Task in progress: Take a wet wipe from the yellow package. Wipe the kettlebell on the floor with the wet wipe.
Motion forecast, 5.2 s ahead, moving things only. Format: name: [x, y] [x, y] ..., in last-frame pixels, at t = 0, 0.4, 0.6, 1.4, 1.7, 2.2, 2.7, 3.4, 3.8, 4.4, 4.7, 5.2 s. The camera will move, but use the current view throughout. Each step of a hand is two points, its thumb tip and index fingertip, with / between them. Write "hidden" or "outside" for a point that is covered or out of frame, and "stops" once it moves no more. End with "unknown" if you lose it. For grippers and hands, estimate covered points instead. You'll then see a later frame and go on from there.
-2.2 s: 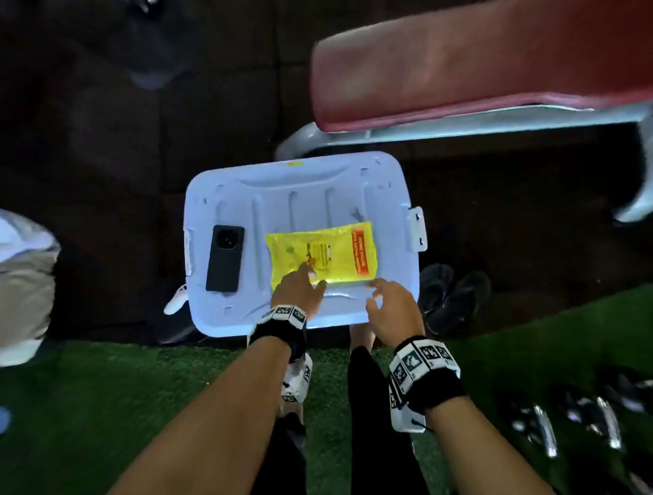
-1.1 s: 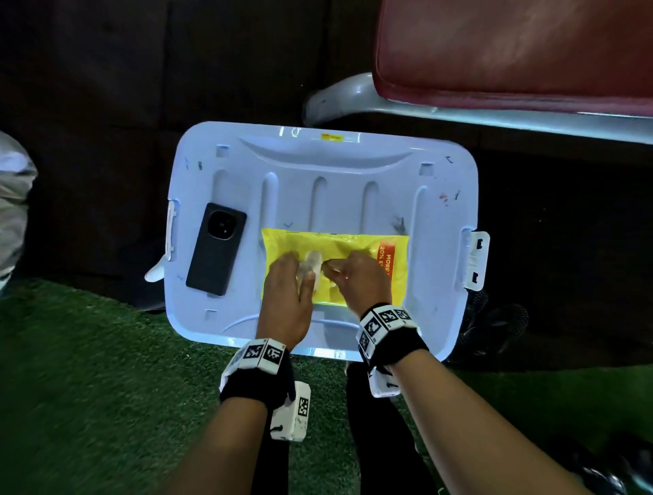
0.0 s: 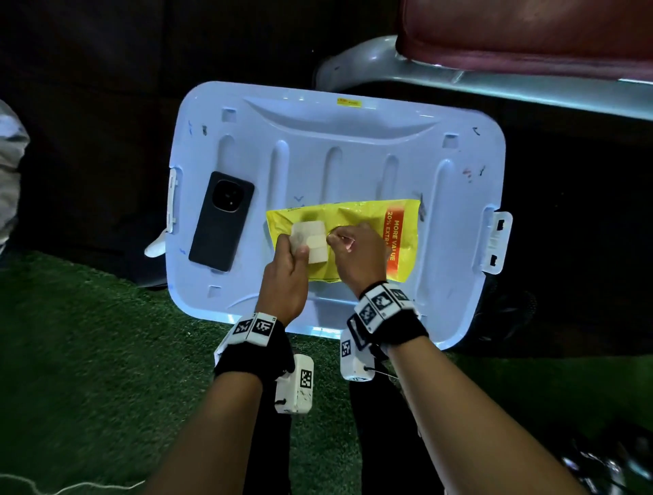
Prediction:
white wet wipe: hidden [379, 245] [394, 251] [408, 252] [431, 297] outside outside [461, 489] [461, 471] [453, 489] [455, 489] [445, 468]
yellow wet wipe package: [343, 241] [349, 248] [347, 247] [348, 237] [348, 241] [366, 282] hidden hidden hidden hidden hidden hidden
left hand: [304, 244]/[300, 253] [307, 243]/[301, 251] [312, 245]/[307, 255] [356, 284]/[361, 230] [365, 284]/[361, 232] [436, 446]/[465, 419] [431, 446]/[454, 425] [441, 448]/[458, 438] [440, 448]/[453, 438] [440, 446]/[458, 443] [441, 446]/[460, 443] [435, 448]/[450, 437]
right hand: [332, 236]/[327, 243] [426, 242]/[421, 247] [440, 239]/[439, 244] [414, 257]/[409, 249] [439, 304]/[439, 283] outside outside [451, 486]/[468, 489] [459, 474]/[459, 470] [451, 488]/[456, 489] [449, 486]/[459, 492] [443, 465]/[452, 473]

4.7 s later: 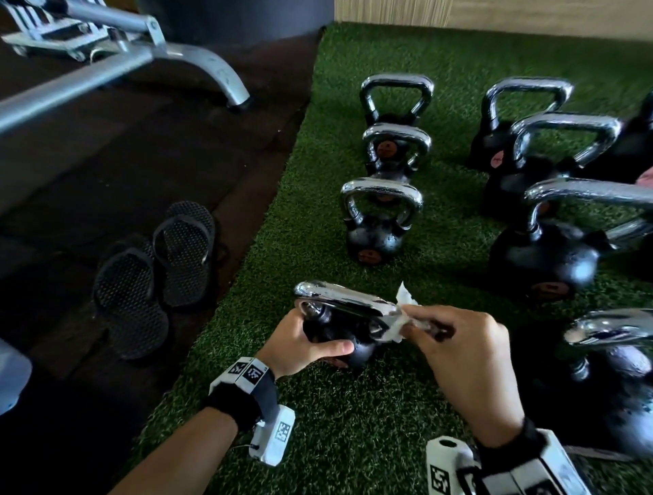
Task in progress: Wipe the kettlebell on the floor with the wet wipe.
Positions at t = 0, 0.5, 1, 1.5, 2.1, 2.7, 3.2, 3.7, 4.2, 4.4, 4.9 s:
white wet wipe: [398, 317] [388, 339] [371, 376] [336, 302] [317, 291] [306, 322] [330, 277] [333, 265] [337, 273] [334, 276] [337, 320]
left hand: [352, 342]/[350, 305] [350, 355]/[340, 323] [350, 344]/[371, 336] [329, 303]/[331, 273] [308, 289]/[314, 264] [298, 316]/[297, 300] [328, 279]/[328, 269] [330, 275]/[332, 260] [327, 278]/[330, 258] [329, 280]/[328, 261] [337, 326]/[334, 309]
right hand: [400, 331]/[400, 310] [387, 343]/[390, 324] [379, 386]/[394, 348] [389, 348]/[414, 298] [356, 347]/[373, 331] [358, 344]/[373, 326] [364, 375]/[358, 363] [350, 323]/[352, 295] [350, 322]/[351, 306] [350, 322]/[352, 297] [354, 323]/[358, 298]

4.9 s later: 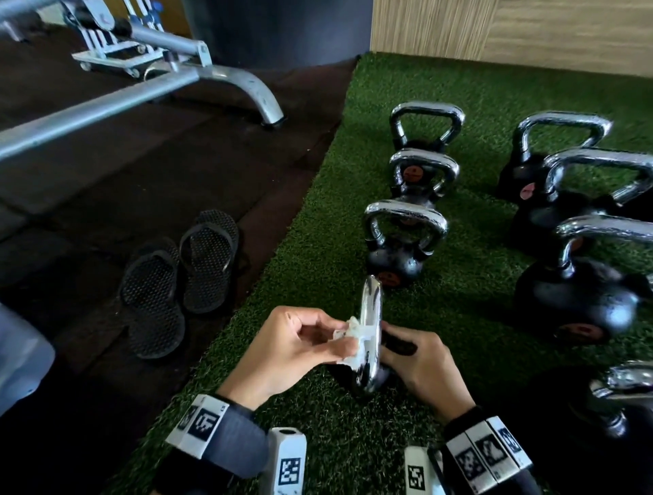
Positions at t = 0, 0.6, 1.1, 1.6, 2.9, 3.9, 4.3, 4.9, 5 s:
white wet wipe: [353, 341] [349, 383] [337, 318] [388, 301] [371, 280] [357, 373] [366, 368] [366, 360] [368, 357]
small black kettlebell with chrome handle: [367, 345] [364, 343] [361, 345] [364, 341] [362, 335] [358, 327] [361, 331] [360, 336] [358, 337]
left hand: [353, 347]/[351, 329] [344, 384]/[352, 376] [338, 332]/[328, 315] [331, 298]/[352, 291] [383, 386]/[366, 300] [374, 365]/[370, 333] [366, 387]/[376, 321] [363, 391]/[379, 312] [361, 394]/[378, 319]
right hand: [369, 346]/[375, 320] [368, 343]/[375, 319] [365, 340]/[365, 298] [393, 313]/[396, 292] [382, 294]/[370, 277] [359, 375]/[362, 361] [377, 359]/[359, 342] [360, 365]/[347, 356] [353, 362]/[344, 354]

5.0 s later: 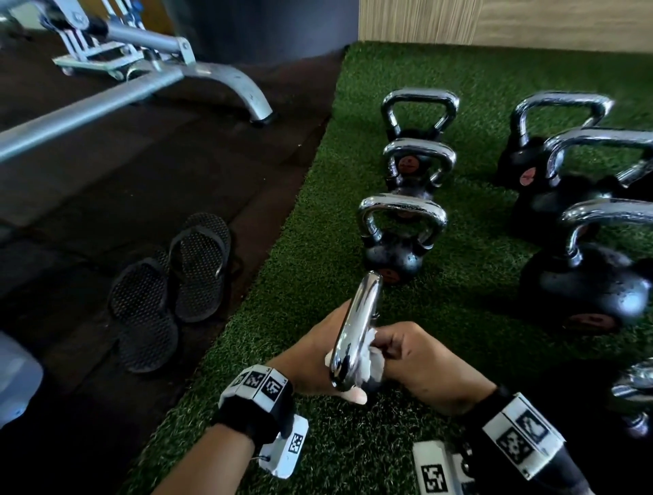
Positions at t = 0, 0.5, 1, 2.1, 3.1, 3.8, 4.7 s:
white wet wipe: [368, 362] [368, 328] [377, 317] [386, 297] [466, 254] [430, 188] [403, 205]
left hand: [364, 399]/[377, 320] [362, 391]/[388, 325] [369, 405]/[398, 302] [376, 395]/[349, 300] [319, 290]/[327, 268] [322, 244]/[327, 232] [396, 256]/[400, 240]
right hand: [352, 368]/[343, 360] [356, 339]/[356, 324] [364, 324]/[375, 314] [388, 301]/[356, 265] [466, 267]/[448, 252] [438, 183]/[416, 177] [422, 211]/[403, 195]

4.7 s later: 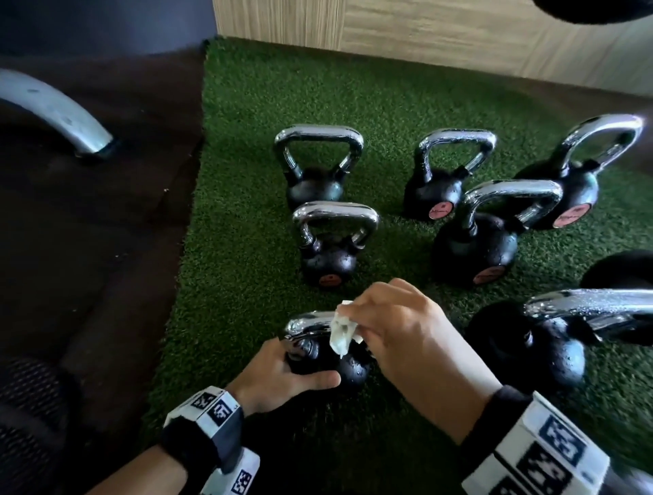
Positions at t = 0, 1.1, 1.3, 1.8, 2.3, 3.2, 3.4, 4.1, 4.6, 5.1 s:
white wet wipe: [344, 331] [400, 335] [387, 353] [354, 285] [339, 314] [295, 325] [275, 337] [298, 314] [329, 305] [343, 290]
small black kettlebell with chrome handle: [329, 355] [336, 352] [337, 353] [331, 359] [331, 359] [335, 354] [330, 355] [334, 347] [344, 344] [346, 350]
left hand: [340, 379]/[336, 342] [337, 385]/[336, 344] [332, 400]/[333, 353] [311, 274]/[330, 255] [333, 310]/[334, 293] [283, 332]/[284, 313] [273, 346]/[275, 333] [298, 322]/[296, 309] [334, 308]/[327, 302] [334, 305]/[335, 289]
right hand: [371, 334]/[343, 320] [406, 345]/[403, 348] [389, 353]/[396, 365] [359, 291]/[373, 258] [415, 349]/[404, 311] [351, 362]/[366, 343] [350, 360]/[364, 341] [385, 395]/[393, 393] [351, 354]/[339, 333] [346, 358]/[341, 330]

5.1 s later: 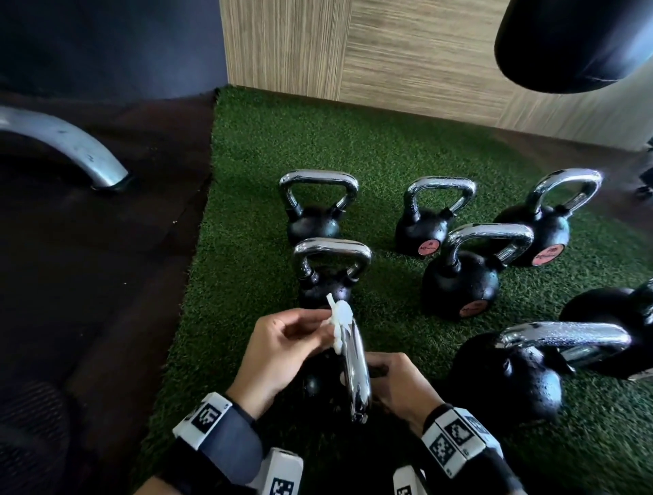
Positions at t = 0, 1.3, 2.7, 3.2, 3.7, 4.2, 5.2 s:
white wet wipe: [340, 319] [336, 412] [364, 330] [362, 312] [349, 319] [326, 378] [332, 390]
small black kettlebell with chrome handle: [342, 376] [345, 376] [345, 371] [342, 364] [332, 357] [322, 349] [329, 371]
left hand: [331, 333]/[333, 319] [333, 411]/[336, 397] [362, 418]/[332, 321] [358, 415]/[337, 326] [352, 402]/[345, 327] [343, 395]/[340, 376] [339, 427]/[349, 345]
right hand: [341, 386]/[337, 359] [360, 377]/[351, 370] [350, 338]/[349, 344] [356, 322]/[348, 318] [348, 328]/[347, 322] [334, 376]/[333, 368] [323, 392]/[313, 382]

